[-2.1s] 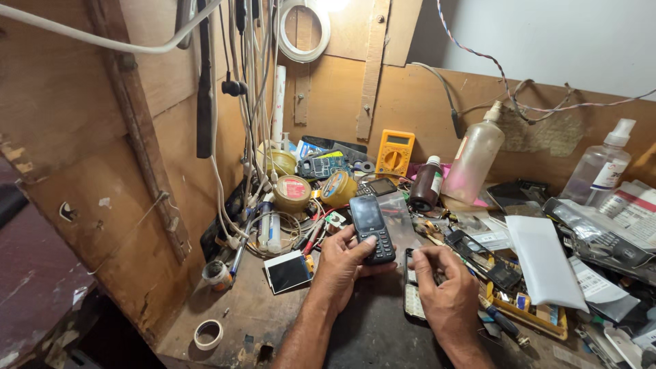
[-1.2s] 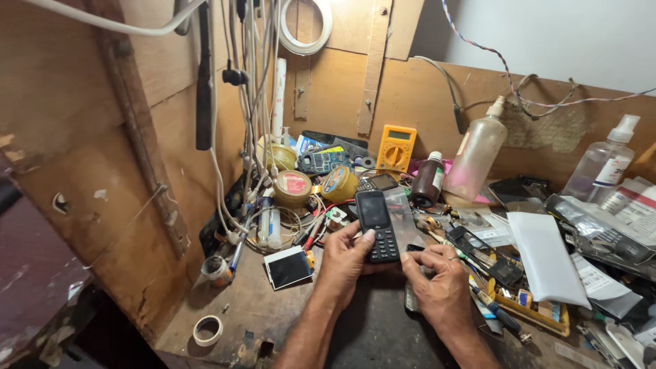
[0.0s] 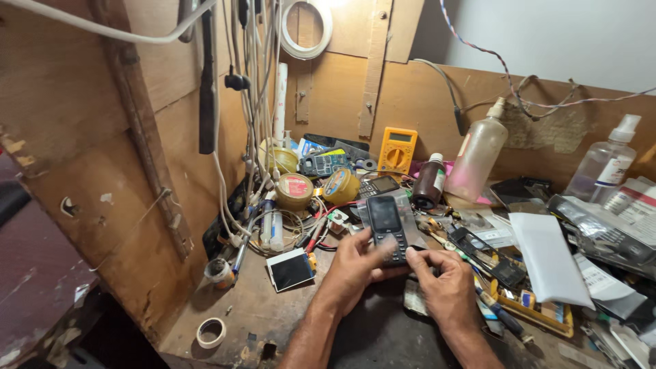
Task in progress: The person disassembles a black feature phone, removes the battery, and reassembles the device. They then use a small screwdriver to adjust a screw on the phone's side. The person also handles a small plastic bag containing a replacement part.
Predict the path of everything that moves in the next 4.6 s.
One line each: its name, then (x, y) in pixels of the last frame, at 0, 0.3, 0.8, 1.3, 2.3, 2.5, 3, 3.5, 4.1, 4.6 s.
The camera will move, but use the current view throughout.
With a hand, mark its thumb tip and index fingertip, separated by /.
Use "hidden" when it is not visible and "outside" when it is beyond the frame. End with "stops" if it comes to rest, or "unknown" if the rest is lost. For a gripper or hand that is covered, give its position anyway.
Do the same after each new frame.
left hand: (387, 244)/(394, 235) (383, 237)/(398, 236) (380, 236)/(393, 235) (388, 240)/(399, 238) (384, 240)/(398, 237) (387, 242)/(400, 239) (387, 241)/(401, 241) (385, 238)/(396, 236) (393, 247)/(382, 221) (394, 248)/(382, 221)
right hand: (410, 253)/(414, 257) (411, 255)/(414, 261) (408, 252)/(418, 247) (399, 259)/(414, 252) (412, 253)/(419, 244) (409, 258)/(419, 251) (412, 257)/(418, 249) (421, 250)/(424, 241) (427, 254)/(431, 247) (427, 255)/(429, 249)

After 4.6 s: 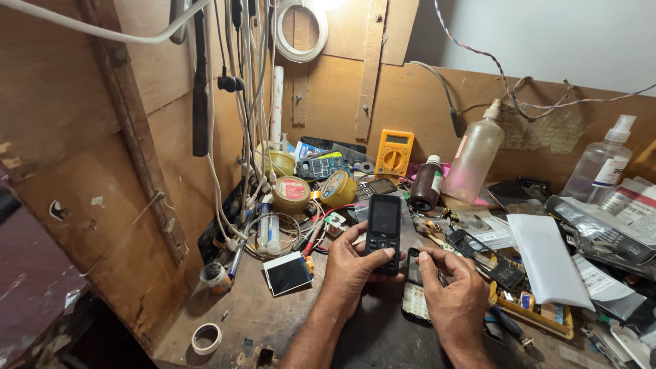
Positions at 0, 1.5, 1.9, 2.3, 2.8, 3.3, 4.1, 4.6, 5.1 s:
black feature phone: (383, 234) (376, 232) (377, 233) (378, 233) (379, 229) (379, 217) (381, 220) (381, 221) (381, 226)
left hand: (391, 250)/(379, 224) (385, 249)/(373, 220) (386, 250)/(372, 222) (386, 250)/(374, 221) (387, 245)/(377, 220) (387, 234)/(377, 210) (388, 237)/(379, 210) (389, 237)/(381, 215) (389, 235)/(387, 224)
right hand: (424, 257)/(426, 251) (452, 255)/(453, 252) (447, 258)/(450, 254) (447, 257)/(450, 253) (418, 263)/(425, 256) (420, 262)/(429, 256) (418, 266)/(426, 259) (419, 266)/(426, 262) (430, 255)/(428, 268)

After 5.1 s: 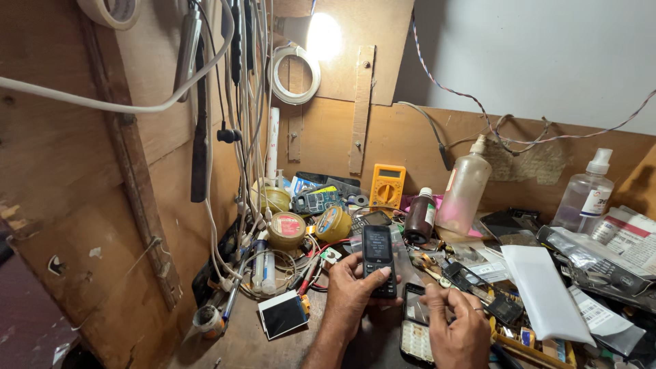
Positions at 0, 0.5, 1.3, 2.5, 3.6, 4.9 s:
black feature phone: (378, 260) (390, 267) (392, 267) (392, 269) (394, 270) (387, 262)
left hand: (387, 269)/(384, 258) (396, 279)/(393, 256) (399, 277)/(399, 253) (399, 280)/(401, 255) (400, 280)/(400, 256) (395, 277)/(390, 245)
right hand: (429, 288)/(428, 302) (421, 236)/(428, 222) (428, 224)/(443, 206) (393, 263)/(432, 214) (440, 257)/(446, 263) (447, 261)/(455, 267)

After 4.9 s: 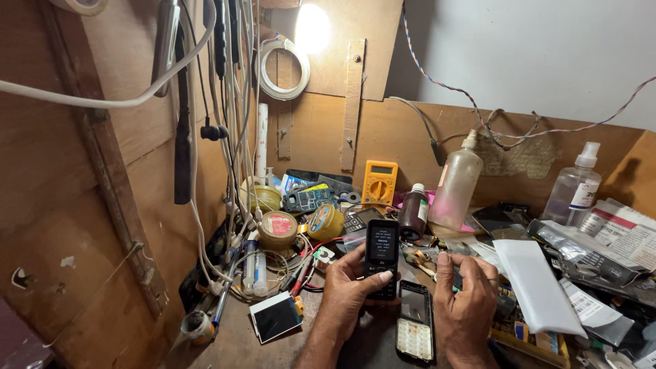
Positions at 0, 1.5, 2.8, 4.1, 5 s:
black feature phone: (381, 259) (365, 254) (419, 282) (371, 277) (366, 278)
left hand: (390, 275)/(384, 242) (373, 250)/(372, 252) (455, 323)/(444, 296) (349, 245)/(386, 248) (340, 252)/(360, 239)
right hand: (441, 257)/(449, 263) (491, 252)/(463, 258) (528, 251)/(459, 246) (485, 273)/(530, 259) (478, 270)/(492, 257)

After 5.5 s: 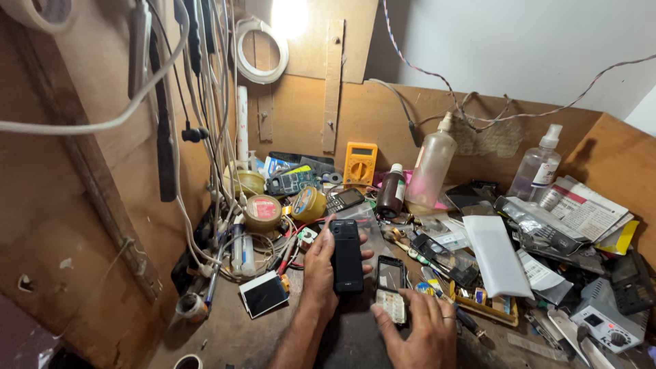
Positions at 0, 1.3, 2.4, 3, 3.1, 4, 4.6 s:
black feature phone: (346, 256) (329, 271) (343, 265) (330, 301) stops
clear plastic zip bag: (365, 222) (350, 225) (417, 213) (299, 210) (286, 207) (274, 201) (376, 257)
small LCD screen with orange ribbon: (263, 295) (263, 295) (263, 295) (263, 295) (263, 295) (273, 299) (402, 283)
left hand: (326, 231)/(335, 213) (313, 246)/(328, 234) (350, 280)/(332, 252) (298, 194)/(298, 192) (276, 190)/(274, 192) (268, 187)/(262, 189) (376, 242)/(357, 248)
right hand: (378, 309)/(404, 291) (361, 223)/(367, 211) (441, 203)/(444, 200) (346, 205)/(339, 211) (326, 221)/(322, 222) (272, 300)/(260, 276) (402, 276)/(408, 267)

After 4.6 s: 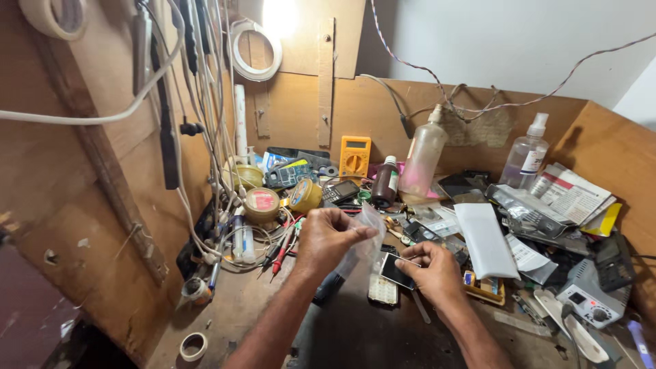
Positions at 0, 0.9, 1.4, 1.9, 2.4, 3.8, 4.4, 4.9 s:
clear plastic zip bag: (364, 238) (370, 262) (382, 259) (393, 248) (431, 210) (369, 211) (348, 226) (338, 224)
small LCD screen with orange ribbon: (399, 271) (397, 270) (396, 270) (398, 269) hidden (396, 269) (396, 264) (385, 248)
left hand: (372, 230)/(354, 236) (374, 238)/(378, 239) (375, 239)/(378, 240) (389, 238)/(392, 234) (440, 221)/(422, 218) (350, 206)/(356, 191) (350, 229)/(352, 229) (359, 239)/(360, 236)
right hand: (399, 264)/(405, 256) (403, 241)/(396, 239) (410, 239)/(402, 247) (406, 254)/(399, 246) (438, 218)/(443, 218) (385, 220)/(386, 218) (391, 276)/(404, 254) (392, 244)/(394, 248)

